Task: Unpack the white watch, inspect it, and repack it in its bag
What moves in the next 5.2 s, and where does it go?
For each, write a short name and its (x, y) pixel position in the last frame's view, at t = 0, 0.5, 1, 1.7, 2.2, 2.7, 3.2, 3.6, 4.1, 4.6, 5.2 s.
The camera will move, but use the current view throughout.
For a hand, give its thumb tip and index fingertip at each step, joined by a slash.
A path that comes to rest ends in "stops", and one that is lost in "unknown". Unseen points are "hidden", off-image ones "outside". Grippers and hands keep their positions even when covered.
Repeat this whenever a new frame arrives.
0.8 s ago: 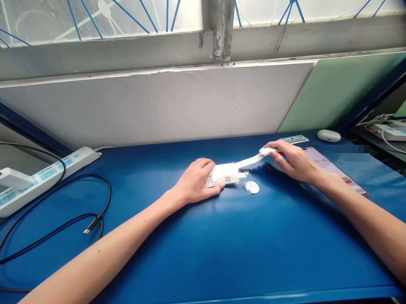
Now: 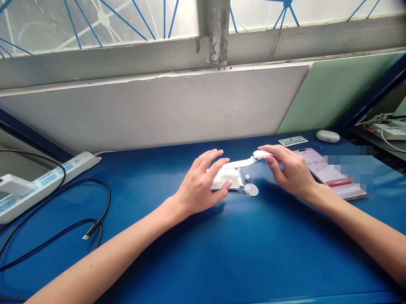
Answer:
white wristwatch: (259, 155) (247, 167) (225, 152) (224, 160) (224, 160) (224, 159) (223, 156) (224, 157) (225, 158) (226, 160) (238, 141)
left hand: (228, 182)/(231, 162) (232, 179)/(236, 181) (239, 165)/(248, 178) (229, 171)/(241, 183) (232, 173)/(243, 183) (230, 173)/(240, 182) (232, 169)/(236, 176) (231, 165)/(238, 180) (233, 172)/(243, 182) (235, 175)/(243, 179) (250, 193)/(250, 175)
right hand: (267, 159)/(257, 151) (247, 170)/(247, 167) (221, 128)/(207, 141) (218, 141)/(202, 149) (221, 139)/(204, 149) (221, 138)/(204, 148) (222, 136)/(208, 142) (213, 144)/(205, 148) (216, 146)/(204, 147) (220, 142)/(207, 147) (242, 124)/(229, 125)

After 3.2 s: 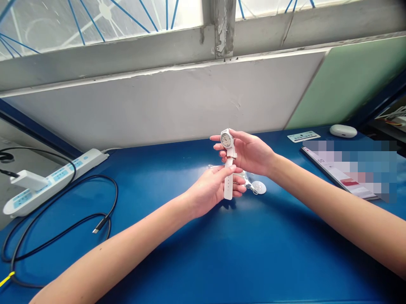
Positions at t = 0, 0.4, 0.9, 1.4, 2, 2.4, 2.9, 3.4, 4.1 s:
white wristwatch: (229, 152) (230, 153) (232, 154) (232, 156) (244, 137) (235, 140) (226, 154) (229, 153) (236, 157)
left hand: (239, 165)/(243, 173) (238, 161)/(245, 176) (240, 168)/(251, 179) (242, 171)/(250, 176) (259, 191)/(258, 171) (242, 163)/(242, 153) (245, 171)/(237, 171) (242, 162)/(247, 172) (253, 169)/(258, 185)
right hand: (228, 131)/(213, 137) (219, 139)/(211, 143) (222, 141)/(209, 142) (226, 137)/(213, 142) (249, 118)/(236, 119) (229, 124)/(231, 132) (220, 139)/(220, 144) (223, 130)/(219, 144) (239, 108)/(210, 130)

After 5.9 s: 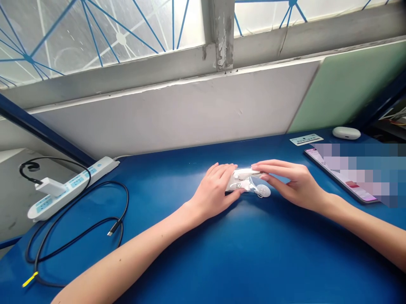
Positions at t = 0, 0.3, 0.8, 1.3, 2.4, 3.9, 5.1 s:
white wristwatch: (246, 173) (254, 165) (257, 170) (256, 172) (255, 176) hidden hidden
left hand: (243, 190)/(241, 171) (241, 191)/(236, 175) (238, 190)/(232, 171) (238, 190)/(233, 173) stops
right hand: (264, 178)/(253, 172) (268, 167)/(258, 162) (269, 170)/(261, 167) (268, 175)/(258, 171) (266, 183)/(256, 176) (259, 186)/(247, 178) (261, 178)/(251, 170)

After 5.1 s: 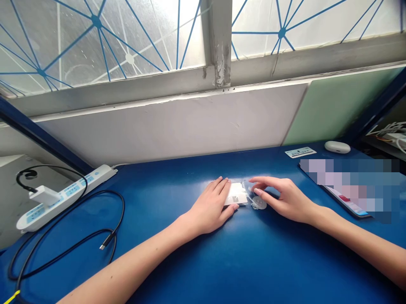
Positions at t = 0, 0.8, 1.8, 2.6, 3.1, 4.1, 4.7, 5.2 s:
white wristwatch: hidden hidden hidden hidden hidden (253, 183) (246, 191) (241, 195)
clear plastic bag with white card: (237, 193) (236, 195) (237, 195) (237, 194) (238, 195) (248, 186) (247, 198) (245, 200)
left hand: (238, 208)/(234, 184) (239, 209)/(234, 185) (239, 209)/(233, 185) (240, 210)/(235, 185) (239, 210)/(234, 185) (237, 207)/(240, 188) (240, 221)/(237, 175) (245, 225)/(235, 182)
right hand: (258, 191)/(248, 182) (254, 203)/(241, 195) (249, 209)/(238, 194) (254, 199)/(243, 194) (255, 201)/(241, 190) (268, 178)/(264, 180) (256, 181)/(249, 180) (255, 209)/(243, 183)

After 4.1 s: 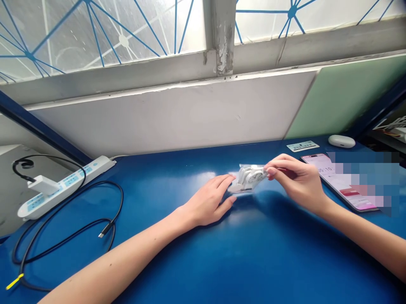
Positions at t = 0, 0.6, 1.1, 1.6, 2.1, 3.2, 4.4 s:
white wristwatch: (252, 176) (244, 184) (240, 188) stops
clear plastic bag with white card: (247, 179) (245, 190) (243, 193) stops
left hand: (234, 200)/(239, 180) (238, 213)/(236, 168) (242, 217)/(234, 175) (239, 216)/(235, 176) (239, 217)/(233, 175) stops
right hand: (268, 171)/(264, 173) (255, 174)/(248, 173) (253, 201)/(241, 175) (255, 209)/(245, 170) (255, 208)/(245, 169) (254, 206)/(244, 171) unknown

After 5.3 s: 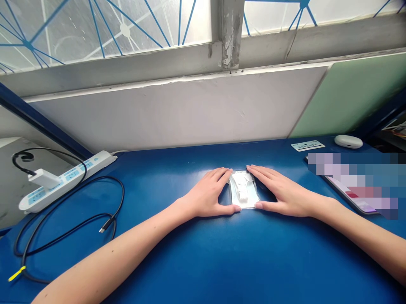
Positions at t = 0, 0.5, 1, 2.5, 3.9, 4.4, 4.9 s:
left hand: (241, 213)/(236, 172) (242, 213)/(234, 171) (241, 212)/(233, 172) (238, 200)/(233, 172) (231, 202)/(231, 172) stops

